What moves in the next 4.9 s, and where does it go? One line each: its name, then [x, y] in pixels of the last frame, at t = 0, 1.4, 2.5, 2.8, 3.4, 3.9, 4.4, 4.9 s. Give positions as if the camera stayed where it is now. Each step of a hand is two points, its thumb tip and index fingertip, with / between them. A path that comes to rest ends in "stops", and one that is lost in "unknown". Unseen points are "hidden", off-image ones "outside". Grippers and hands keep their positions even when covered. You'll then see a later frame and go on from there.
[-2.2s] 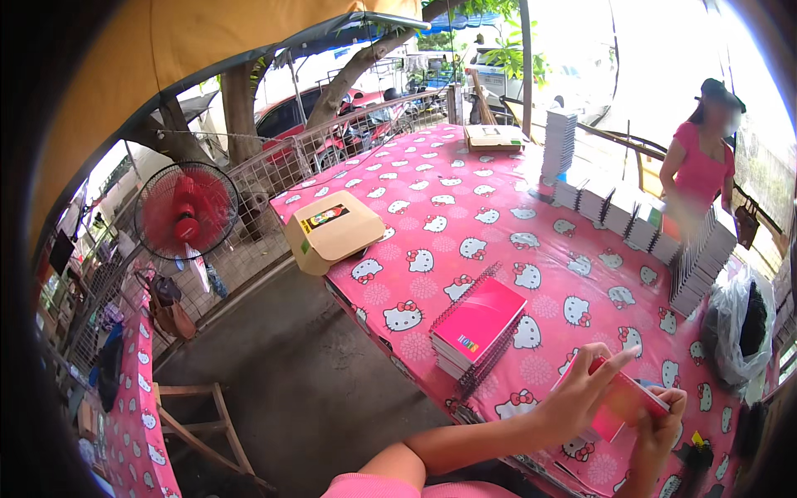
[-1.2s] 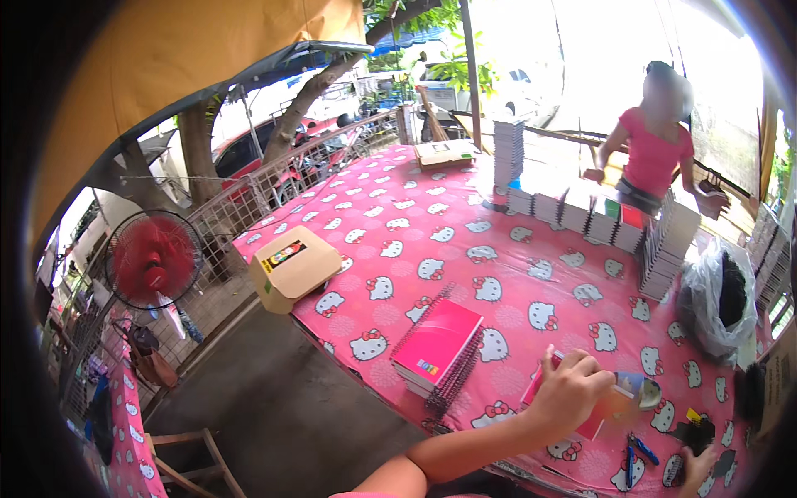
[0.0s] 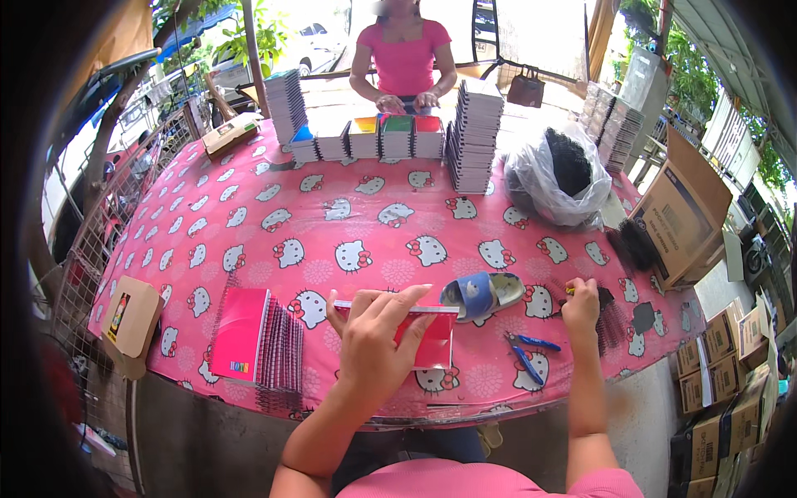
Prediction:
pink notebook: [398, 314] [403, 319] [413, 324] [423, 319] [424, 311] [423, 298] [405, 306] [406, 314]
blue slipper: [482, 294] [482, 294] [495, 250] [558, 240] [452, 289] stops
black spiral coil: [595, 305] [470, 316] [502, 331] [502, 316] [460, 300] [478, 304] [497, 307] [477, 311]
left hand: [429, 316]/[426, 303] [431, 322]/[423, 309] [431, 324]/[414, 309] [437, 318]/[419, 299] [431, 311]/[424, 292] [431, 303]/[426, 282] [413, 311]/[406, 295] [427, 321]/[415, 304]
right hand: [570, 293]/[569, 282] [461, 318]/[466, 299] [494, 281]/[501, 266] [501, 270]/[498, 251] [517, 249]/[526, 206] [418, 331]/[483, 215] [478, 311]/[482, 291] [454, 327]/[462, 295]

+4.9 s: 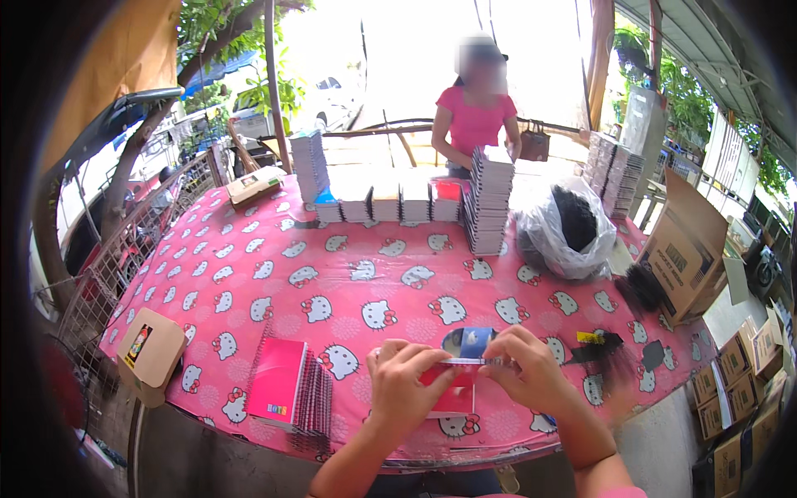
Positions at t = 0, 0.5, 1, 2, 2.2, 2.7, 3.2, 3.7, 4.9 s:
pink notebook: [438, 366] [442, 366] [440, 373] [442, 374] [444, 374] [446, 376] [454, 376] [448, 378] [439, 375]
blue slipper: [476, 341] [476, 341] [476, 341] [511, 317] [516, 311] [452, 323] [480, 347] stops
blue-handled pliers: [548, 418] [548, 418] [548, 418] [548, 418] [548, 418] [548, 418] [548, 418] [548, 418] [500, 410]
black spiral coil: [501, 362] [512, 370] [519, 375] [505, 365] [493, 364] [461, 366] [463, 365] [453, 378] [456, 372]
left hand: [456, 372]/[446, 358] [454, 374]/[444, 362] [460, 380]/[448, 362] [436, 365]/[416, 339] [421, 363]/[402, 341] [408, 373]/[396, 343] [412, 374]/[404, 349] [424, 378]/[417, 359] [433, 400]/[430, 392]
right hand: [481, 376]/[488, 349] [463, 375]/[476, 357] [503, 357]/[512, 344] [495, 334]/[490, 314] [487, 336]/[476, 312] [476, 343]/[466, 322] [517, 331]/[522, 309] [537, 388]/[555, 361] [500, 420]/[496, 398]

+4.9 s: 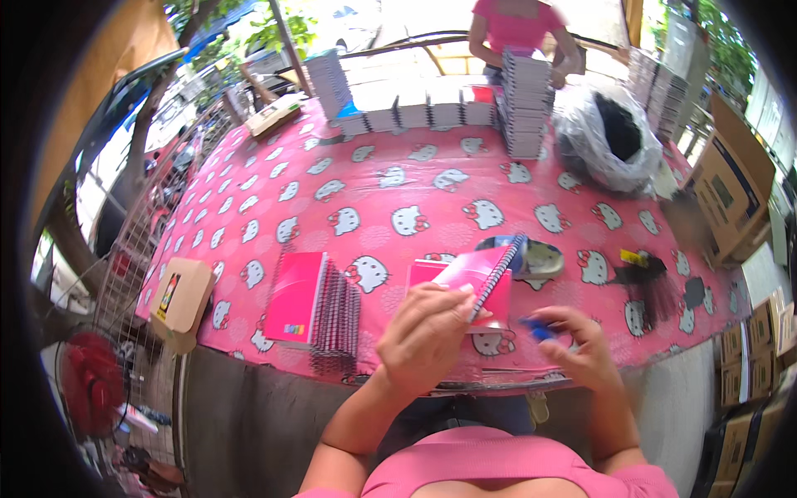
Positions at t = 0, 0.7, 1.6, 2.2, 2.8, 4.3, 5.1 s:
pink notebook: [473, 280] [289, 289] [293, 295] stops
pink notebook: [458, 296] [458, 296] [505, 278] [455, 274] [460, 266] [460, 273] [485, 272]
blue slipper: [523, 258] [523, 258] [523, 258] [523, 258] [523, 258] [523, 258] [583, 220]
blue-handled pliers: [542, 329] [580, 319] stops
black spiral coil: [494, 276] [311, 303] [317, 297] stops
black spiral coil: hidden hidden hidden hidden hidden [514, 277] [554, 272]
left hand: [467, 311]/[463, 301] [227, 337]/[227, 309] [409, 300]/[346, 250] [476, 282]/[471, 266] [483, 274]/[478, 257] [486, 282]/[477, 253] [502, 272]/[482, 236]
right hand: [541, 341]/[538, 314] [305, 257]/[312, 232] [534, 274]/[546, 261] [603, 256]/[609, 245] [647, 248]/[644, 233] [510, 264]/[515, 250] [556, 240]/[545, 213]

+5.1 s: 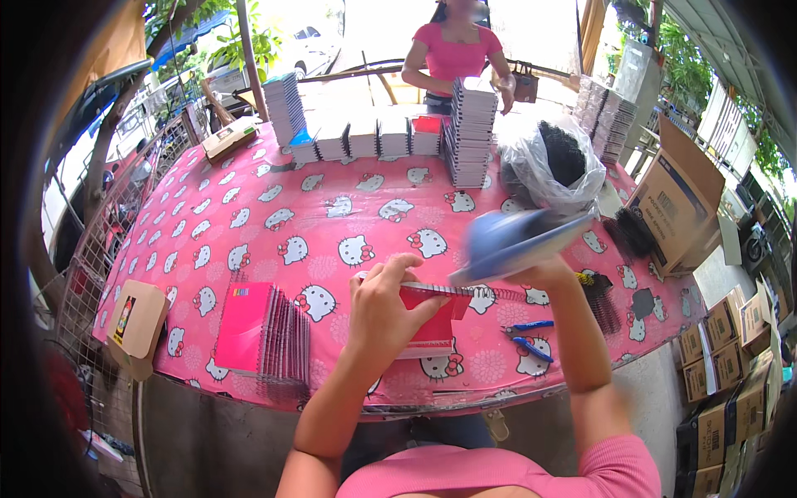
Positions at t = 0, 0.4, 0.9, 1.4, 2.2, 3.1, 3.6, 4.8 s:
pink notebook: [423, 299] [419, 303] [428, 301] [413, 311] [411, 316] [414, 317] [241, 322] [241, 322]
pink notebook: [421, 327] [421, 327] [421, 327] [421, 327] [421, 327] [421, 327] [421, 327] [401, 307]
blue slipper: [517, 244] [475, 236] [473, 265] [475, 281] stops
blue-handled pliers: [527, 337] [527, 337] [527, 337] [513, 354] [454, 369] [469, 383] [522, 344] [522, 344]
black spiral coil: [492, 294] [450, 287] [438, 291] [440, 313] [437, 322] [441, 324] [264, 324] [264, 324]
left hand: [439, 297]/[418, 265] [392, 295]/[377, 274] [391, 306]/[379, 288] [429, 348]/[415, 337] [420, 354]/[420, 344] [422, 355]/[423, 350] [193, 344]/[197, 362] [406, 319]/[402, 288]
right hand: [491, 264]/[479, 240] [461, 266]/[438, 232] [496, 280]/[494, 255] [499, 359]/[507, 342] [446, 386]/[444, 356] [453, 366]/[445, 372] [498, 359]/[502, 310] [420, 320]/[433, 303]

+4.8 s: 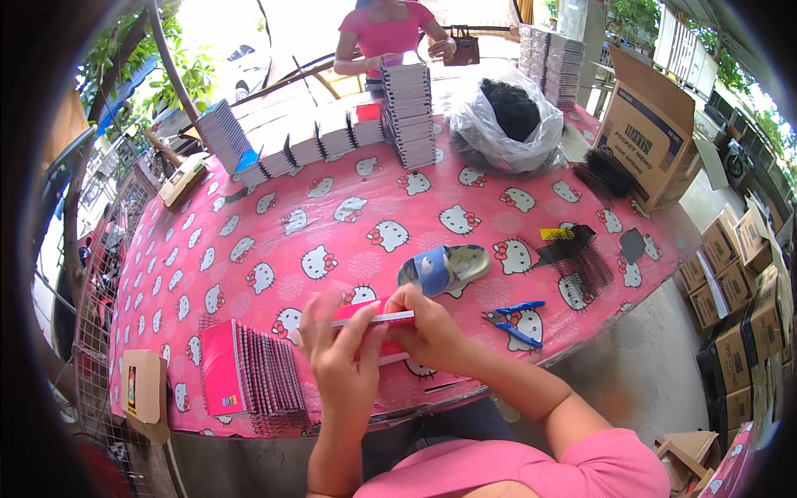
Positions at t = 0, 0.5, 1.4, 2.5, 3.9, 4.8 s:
pink notebook: [367, 317] [368, 312] [367, 314] [382, 315] [351, 296] [291, 355]
blue slipper: [443, 268] [443, 268] [443, 268] [445, 235] [437, 276] [437, 276]
blue-handled pliers: [512, 320] [512, 320] [512, 320] [512, 320] [512, 320] [498, 311]
black spiral coil: hidden hidden [455, 294] [480, 293] [384, 284] [319, 323]
left hand: [371, 332]/[355, 303] [383, 315]/[377, 302] [397, 314]/[380, 300] [401, 310]/[380, 297] [368, 350]/[361, 351] [250, 390]/[225, 385]
right hand: [390, 327]/[397, 307] [536, 244]/[533, 232] [445, 303]/[431, 287] [465, 259]/[460, 232] [510, 325]/[509, 293] [480, 333]/[487, 304]

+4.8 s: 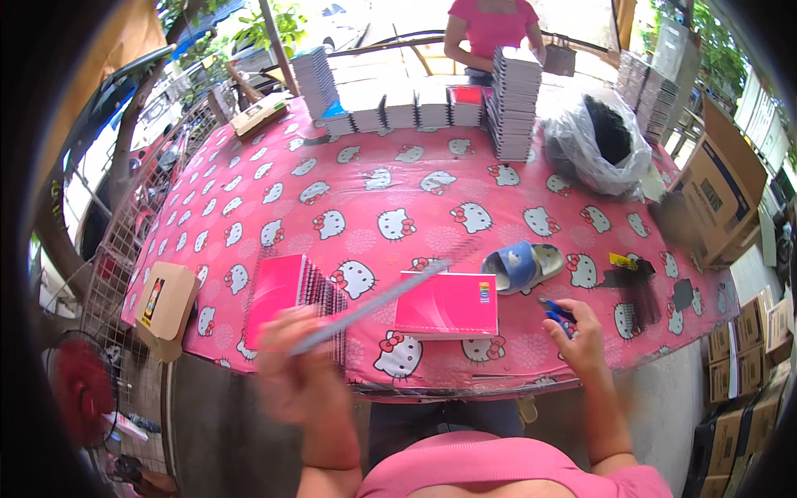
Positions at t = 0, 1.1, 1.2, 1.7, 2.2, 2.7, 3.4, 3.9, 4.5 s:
pink notebook: [367, 306] [280, 299] stops
blue-handled pliers: [559, 316] [559, 339] stops
stack of unbound pink notebooks: [447, 304] [447, 304] [447, 304] [452, 294] [479, 288] [481, 290] [493, 289] [495, 290] [492, 362]
black spiral coil: [417, 279] [308, 298] [306, 298] [302, 303] stops
left hand: [316, 333]/[289, 321] [220, 330]/[246, 302] [223, 327]/[240, 306] [418, 359]/[394, 321] [415, 350]/[410, 298] [426, 354]/[416, 294] [411, 341]/[410, 289] [409, 333]/[416, 289] [483, 398]/[432, 321]
right hand: [539, 333]/[551, 307] [276, 334]/[294, 258] [287, 339]/[308, 250] [454, 293]/[453, 273] [515, 266]/[507, 280] [520, 266]/[507, 272] [518, 273]/[506, 273] [522, 276]/[511, 275] [515, 395]/[535, 317]

